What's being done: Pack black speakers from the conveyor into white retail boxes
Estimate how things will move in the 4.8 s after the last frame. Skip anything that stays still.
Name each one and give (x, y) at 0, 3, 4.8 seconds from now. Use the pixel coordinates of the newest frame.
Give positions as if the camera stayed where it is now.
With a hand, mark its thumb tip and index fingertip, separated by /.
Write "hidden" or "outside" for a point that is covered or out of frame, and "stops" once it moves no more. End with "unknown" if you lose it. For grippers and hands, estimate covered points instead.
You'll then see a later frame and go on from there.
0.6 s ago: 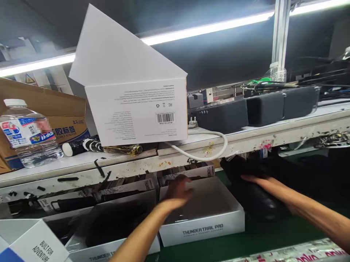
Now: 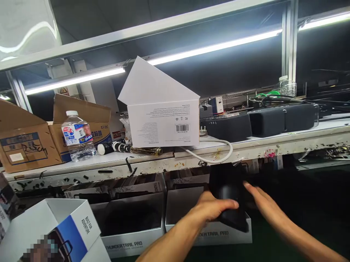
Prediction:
black portable speaker: (227, 199) (197, 204) (187, 193)
left hand: (239, 207)/(227, 200) (186, 212)/(181, 202) (185, 213)/(180, 186)

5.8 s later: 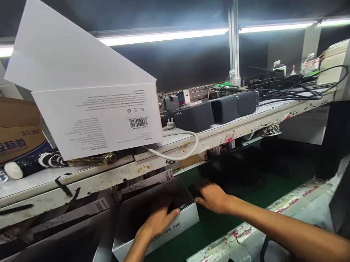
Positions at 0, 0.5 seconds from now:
left hand: (176, 210)/(173, 196) (180, 228)/(172, 198)

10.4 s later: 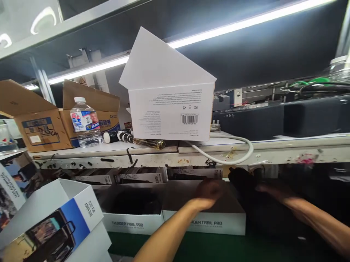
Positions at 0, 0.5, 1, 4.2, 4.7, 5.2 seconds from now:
black portable speaker: hidden (248, 204) (225, 193) (191, 197) (189, 200) (175, 200)
left hand: (224, 193)/(224, 190) (228, 186)/(250, 197) (220, 217)/(206, 174) (178, 205)/(177, 189) (177, 207)/(176, 190) (192, 216)/(191, 190)

